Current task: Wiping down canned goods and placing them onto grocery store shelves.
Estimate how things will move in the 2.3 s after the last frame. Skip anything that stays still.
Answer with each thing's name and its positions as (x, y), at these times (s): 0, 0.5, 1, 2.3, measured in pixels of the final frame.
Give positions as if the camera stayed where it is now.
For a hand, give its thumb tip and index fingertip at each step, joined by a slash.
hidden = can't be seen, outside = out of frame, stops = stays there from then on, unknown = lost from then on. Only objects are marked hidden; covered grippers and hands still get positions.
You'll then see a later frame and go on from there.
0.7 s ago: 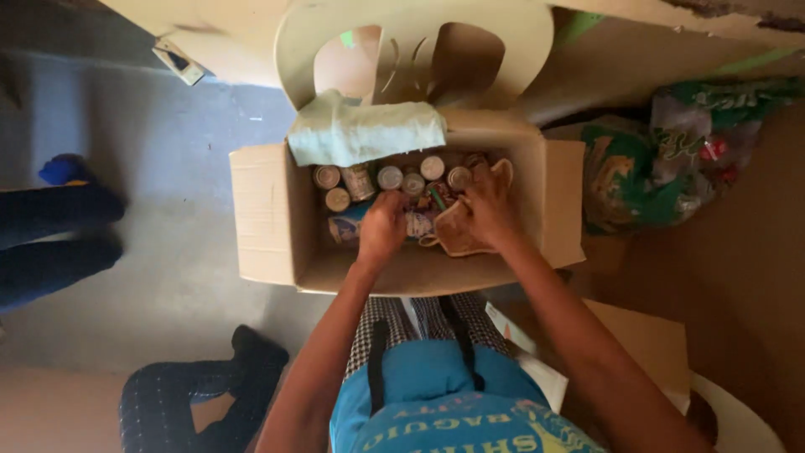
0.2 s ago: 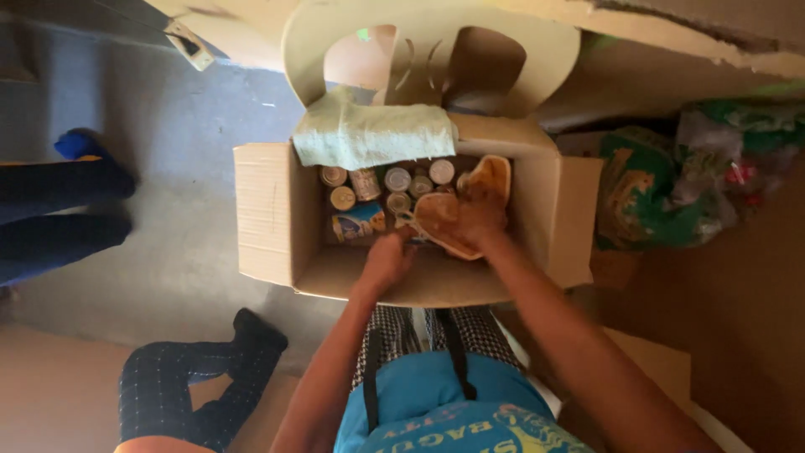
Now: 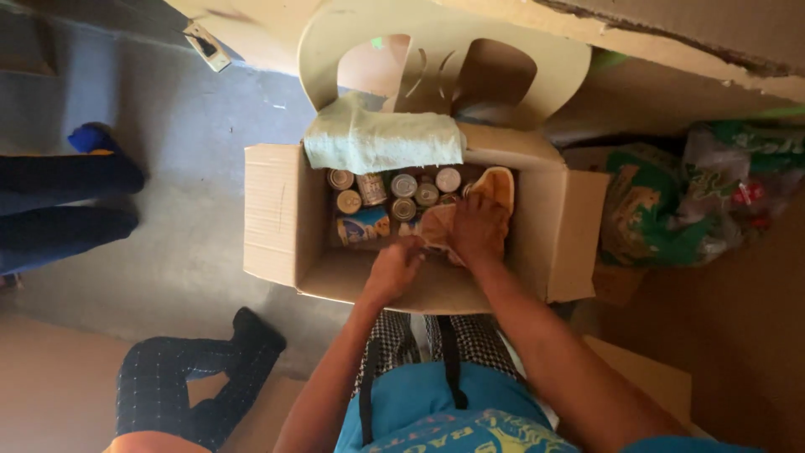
orange cloth: (468, 214) (471, 214) (473, 222) (467, 250)
left hand: (420, 259)/(420, 244) (425, 262)/(426, 246) (412, 258)/(410, 245) (433, 274)/(428, 219)
right hand: (452, 220)/(466, 202) (449, 235)/(461, 202) (449, 224)/(461, 212) (452, 259)/(454, 219)

